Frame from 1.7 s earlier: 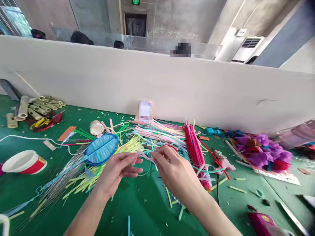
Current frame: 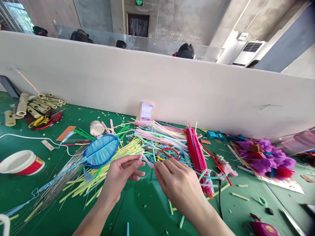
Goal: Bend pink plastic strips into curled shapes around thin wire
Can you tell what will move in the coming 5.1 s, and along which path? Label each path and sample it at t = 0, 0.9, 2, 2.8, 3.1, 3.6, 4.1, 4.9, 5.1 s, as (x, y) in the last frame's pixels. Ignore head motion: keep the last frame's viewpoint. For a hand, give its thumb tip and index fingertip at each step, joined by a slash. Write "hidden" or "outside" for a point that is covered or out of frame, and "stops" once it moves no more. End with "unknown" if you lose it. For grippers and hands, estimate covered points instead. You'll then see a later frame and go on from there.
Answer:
pink plastic strip: (149, 163) (152, 172) (158, 163) (145, 145) (145, 148) (145, 154) (137, 175) (154, 185) (152, 185)
thin metal wire: (146, 175) (147, 188) (149, 206) (159, 169) (157, 169) (143, 167) (140, 164) (135, 158) (134, 159)
left hand: (144, 159)/(143, 157) (140, 163)/(140, 166) (157, 187)/(156, 191) (143, 166)/(147, 164) (141, 165)/(145, 162) (141, 164)/(145, 165) (138, 160)/(142, 160) (137, 157)/(140, 156) (137, 156)/(139, 155)
right hand: (156, 169)/(156, 174) (167, 161)/(162, 163) (158, 140)/(150, 137) (145, 148)/(144, 143) (145, 148)/(148, 145) (148, 153)/(143, 152) (149, 158)/(146, 157) (151, 168)/(144, 158) (147, 171)/(140, 159)

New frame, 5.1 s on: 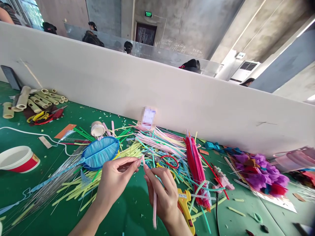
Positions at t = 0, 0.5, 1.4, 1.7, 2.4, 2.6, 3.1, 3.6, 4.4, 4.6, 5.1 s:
pink plastic strip: (155, 194) (165, 180) (157, 172) (152, 170) (157, 168) (162, 173) (168, 181) (151, 145) (148, 151) (141, 144) (132, 187)
thin metal wire: (137, 165) (136, 165) (139, 172) (138, 186) (144, 201) (147, 213) (146, 226) (150, 168) (160, 194) (157, 189) (158, 186)
left hand: (141, 162)/(142, 161) (137, 163)/(139, 164) (138, 171)/(138, 168) (139, 166)/(136, 163) (143, 172)/(142, 169) (144, 179)/(142, 179) (155, 194)/(152, 194) (130, 176)/(142, 168) (138, 178)/(148, 169) (136, 178)/(145, 170) (135, 177)/(144, 173)
right hand: (149, 178)/(145, 166) (160, 171)/(152, 166) (177, 175)/(170, 171) (168, 172)/(161, 170) (174, 166)/(172, 177) (182, 164)/(179, 174) (179, 158)/(178, 166) (170, 193)/(158, 177) (143, 164)/(146, 165) (144, 164)/(142, 159) (140, 171)/(136, 166)

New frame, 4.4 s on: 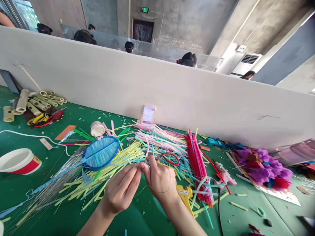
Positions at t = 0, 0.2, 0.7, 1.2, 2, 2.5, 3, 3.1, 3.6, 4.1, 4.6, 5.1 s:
pink plastic strip: (148, 149) (141, 142) (132, 185) (139, 197) (159, 166) (152, 159) (151, 169) (151, 169) (151, 166) (152, 166) (155, 176) (156, 188)
thin metal wire: (160, 191) (157, 186) (159, 183) (152, 184) (150, 182) (149, 205) (131, 159) (132, 159) (136, 179) (137, 183) (124, 161) (124, 165)
left hand: (138, 176)/(147, 167) (136, 176)/(145, 168) (135, 176)/(144, 171) (133, 175)/(141, 172) (132, 167)/(138, 167) (136, 176)/(146, 174) (133, 159)/(133, 158) (135, 159)/(134, 158) (140, 163)/(141, 160) (142, 167)/(143, 163) (133, 169)/(140, 165) (138, 174)/(143, 172)
right hand: (143, 162)/(147, 163) (144, 162)/(142, 157) (139, 169)/(136, 164) (144, 179)/(141, 172) (157, 163)/(149, 167) (152, 163)/(146, 166) (179, 156)/(170, 163) (168, 172)/(166, 157) (154, 173)/(151, 162) (158, 167)/(156, 162) (178, 153)/(170, 167) (168, 154)/(164, 171)

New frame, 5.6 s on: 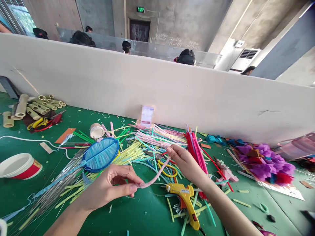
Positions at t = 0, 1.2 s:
pink plastic strip: (157, 176) (158, 157)
thin metal wire: (128, 173) (148, 159)
left hand: (139, 188)/(143, 187) (141, 155)/(138, 145)
right hand: (166, 147)/(171, 159) (171, 158)/(162, 169)

